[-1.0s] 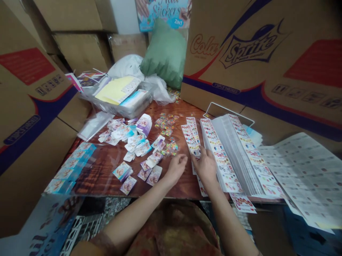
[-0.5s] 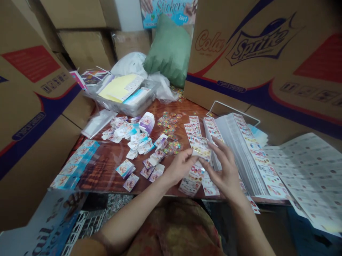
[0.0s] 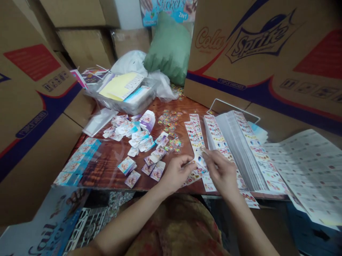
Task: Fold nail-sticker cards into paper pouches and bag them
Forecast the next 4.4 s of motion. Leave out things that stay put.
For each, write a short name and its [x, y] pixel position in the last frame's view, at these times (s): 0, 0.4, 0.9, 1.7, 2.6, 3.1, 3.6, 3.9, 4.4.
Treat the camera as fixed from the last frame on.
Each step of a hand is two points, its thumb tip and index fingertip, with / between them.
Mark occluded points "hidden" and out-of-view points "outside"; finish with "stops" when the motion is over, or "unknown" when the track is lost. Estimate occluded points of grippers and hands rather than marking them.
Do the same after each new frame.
nail sticker strip: [197, 166] [190, 174] [189, 172] [188, 166] [180, 168] [177, 175] hidden hidden hidden
small purple and white paper pouch: [158, 154] [158, 154] [158, 154] hidden [169, 163] [173, 177] [171, 178] stops
small clear packet of colorful pieces: hidden hidden hidden hidden hidden hidden [176, 148] [181, 150] [172, 172]
left hand: [198, 164]/[199, 167] [195, 173]/[193, 170] [191, 176]/[187, 173] [163, 157]/[159, 151] [170, 164]/[166, 154] [171, 176]/[176, 171] [172, 172]/[172, 177] [170, 172]/[171, 174] [174, 176]/[177, 172]
right hand: [205, 158]/[199, 152] [199, 164]/[193, 161] [194, 168]/[188, 164] [188, 167]/[185, 167] [179, 170]/[177, 168] [184, 178]/[177, 175] [174, 152]/[175, 152] [181, 153]/[179, 151] [175, 172]/[172, 170]

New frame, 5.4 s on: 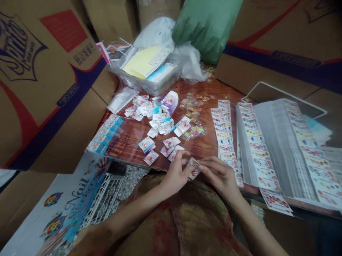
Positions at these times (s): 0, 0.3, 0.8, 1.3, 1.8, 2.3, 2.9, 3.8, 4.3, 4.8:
nail sticker strip: [224, 142] [224, 142] [224, 142] [224, 142] [224, 142] [224, 142] [228, 146] [254, 148] [245, 143] [217, 152]
small purple and white paper pouch: [192, 169] [193, 168] [186, 170] [163, 162] [156, 155] [152, 155] stops
small purple and white paper pouch: [172, 142] [172, 142] [172, 142] [172, 142] [171, 141] [182, 154] [190, 144] [224, 120] [218, 137] [200, 145]
left hand: [196, 166]/[192, 157] [194, 168]/[191, 157] [187, 168]/[182, 158] [168, 165]/[163, 156] [159, 155]/[154, 146] [190, 157]/[186, 152] [207, 149]/[203, 146] [247, 124]/[240, 123] [239, 147]/[229, 139] [216, 156]/[208, 146]
right hand: [200, 167]/[197, 164] [199, 164]/[197, 159] [192, 167]/[188, 165] [181, 153]/[177, 151] [174, 142]/[176, 145] [219, 138]/[229, 132] [225, 136]/[230, 127] [254, 142]/[263, 133] [240, 144]/[237, 143] [215, 156]/[210, 151]

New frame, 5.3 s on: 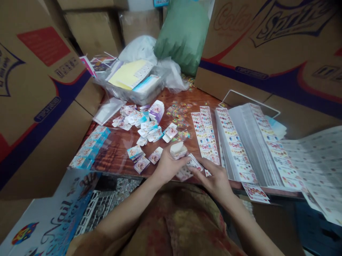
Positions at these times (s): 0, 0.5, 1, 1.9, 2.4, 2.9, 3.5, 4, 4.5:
small purple and white paper pouch: [178, 151] [175, 154] [179, 167] [177, 163] [177, 163] [178, 167] [181, 170] [184, 168] [181, 171]
small clear packet of colorful pieces: hidden hidden [183, 135] [183, 134] [180, 158] hidden hidden hidden hidden
left hand: [195, 157]/[187, 155] [191, 161]/[183, 158] [188, 171]/[181, 169] [176, 159]/[175, 167] [180, 164]/[180, 165] [181, 166]/[182, 163] [183, 165]/[181, 162] [184, 166]/[180, 162] [183, 166]/[177, 162]
right hand: [191, 169]/[189, 158] [189, 171]/[184, 161] [194, 168]/[186, 168] [184, 136]/[187, 140] [183, 159]/[181, 161] [186, 164]/[179, 159] [187, 165]/[182, 161] [190, 165]/[186, 164] [185, 168]/[185, 164]

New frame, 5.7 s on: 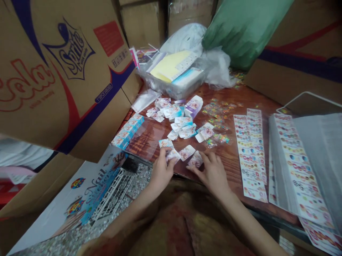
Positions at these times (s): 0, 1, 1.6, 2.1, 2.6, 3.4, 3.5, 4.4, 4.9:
nail sticker strip: [248, 154] [248, 154] [255, 156] [264, 161] [291, 166] [263, 173] [257, 178] [250, 177] [255, 172]
small purple and white paper pouch: [196, 161] [205, 163] [211, 156] [234, 151] [252, 144] [239, 153] [236, 152] [227, 162] [221, 164]
left hand: [176, 159]/[172, 152] [221, 174]/[210, 169] [226, 163]/[219, 161] [251, 160]/[249, 157] [278, 156]/[265, 150] [256, 166]/[245, 161] [256, 166]/[244, 160] [243, 178]/[230, 169] [232, 172]/[222, 168]
right hand: [190, 163]/[195, 153] [240, 150]/[253, 143] [253, 149]/[258, 139] [266, 156]/[266, 149] [288, 166]/[299, 153] [261, 171]/[259, 155] [245, 178]/[249, 156] [248, 170]/[238, 163] [247, 172]/[237, 167]

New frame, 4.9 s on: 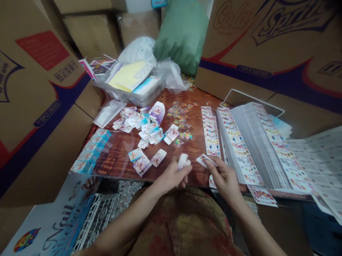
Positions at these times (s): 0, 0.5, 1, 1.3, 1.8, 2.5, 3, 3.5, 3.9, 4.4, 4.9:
nail sticker strip: [206, 162] [187, 164] hidden hidden hidden hidden hidden hidden hidden hidden hidden
small purple and white paper pouch: [184, 162] [181, 168] [175, 165] [175, 166] [177, 168] [179, 170] [182, 170] [180, 178] [182, 176] [172, 182] [162, 180]
small clear packet of colorful pieces: [178, 142] [178, 142] [179, 142] [184, 155] [184, 162] hidden hidden hidden hidden hidden hidden
left hand: [194, 166]/[188, 164] [190, 173]/[187, 173] [180, 164]/[180, 166] [182, 165]/[180, 166] [186, 171]/[185, 170] [182, 168]/[178, 160] [183, 170]/[183, 165] [183, 169]/[178, 163] [185, 170]/[180, 163] [176, 172]/[173, 168] [174, 185]/[166, 167]
right hand: [204, 163]/[198, 160] [189, 162]/[188, 159] [180, 143]/[181, 146] [189, 156]/[188, 159] [185, 164]/[190, 168] [185, 170]/[180, 168] [191, 165]/[188, 164] [186, 171]/[183, 169] [187, 167]/[187, 167] [180, 178]/[176, 173] [172, 180]/[169, 174]

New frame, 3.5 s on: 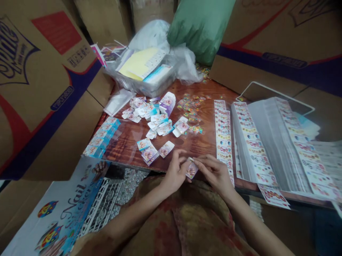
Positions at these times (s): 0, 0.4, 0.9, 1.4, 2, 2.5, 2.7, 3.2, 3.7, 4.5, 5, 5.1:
nail sticker strip: [224, 143] [224, 143] [224, 143] [224, 143] [224, 143] [224, 143] [224, 143] [224, 143] [239, 142] [234, 157] [203, 177] [217, 161]
small purple and white paper pouch: [191, 169] [193, 168] [182, 172] [171, 170] [165, 171] [158, 160] stops
small purple and white paper pouch: [166, 149] [166, 149] [166, 149] [166, 149] [166, 149] [178, 143] [181, 154] [181, 155] [183, 150] [194, 147] [190, 149] [191, 149]
left hand: [192, 162]/[187, 155] [194, 162]/[189, 156] [185, 164]/[181, 160] [181, 176]/[175, 158] [169, 174]/[168, 164] [166, 166]/[164, 160] [182, 163]/[175, 149] [194, 160]/[187, 155] [198, 153]/[193, 153] [219, 155]/[207, 151] [208, 156]/[199, 153] [207, 156]/[199, 154]
right hand: [196, 163]/[192, 161] [197, 160]/[196, 160] [189, 170]/[184, 165] [181, 171]/[177, 165] [175, 157]/[173, 159] [181, 141]/[182, 146] [186, 153]/[186, 156] [218, 139]/[226, 131] [226, 132]/[232, 124] [216, 159]/[211, 151] [203, 164]/[200, 149] [205, 163]/[199, 153]

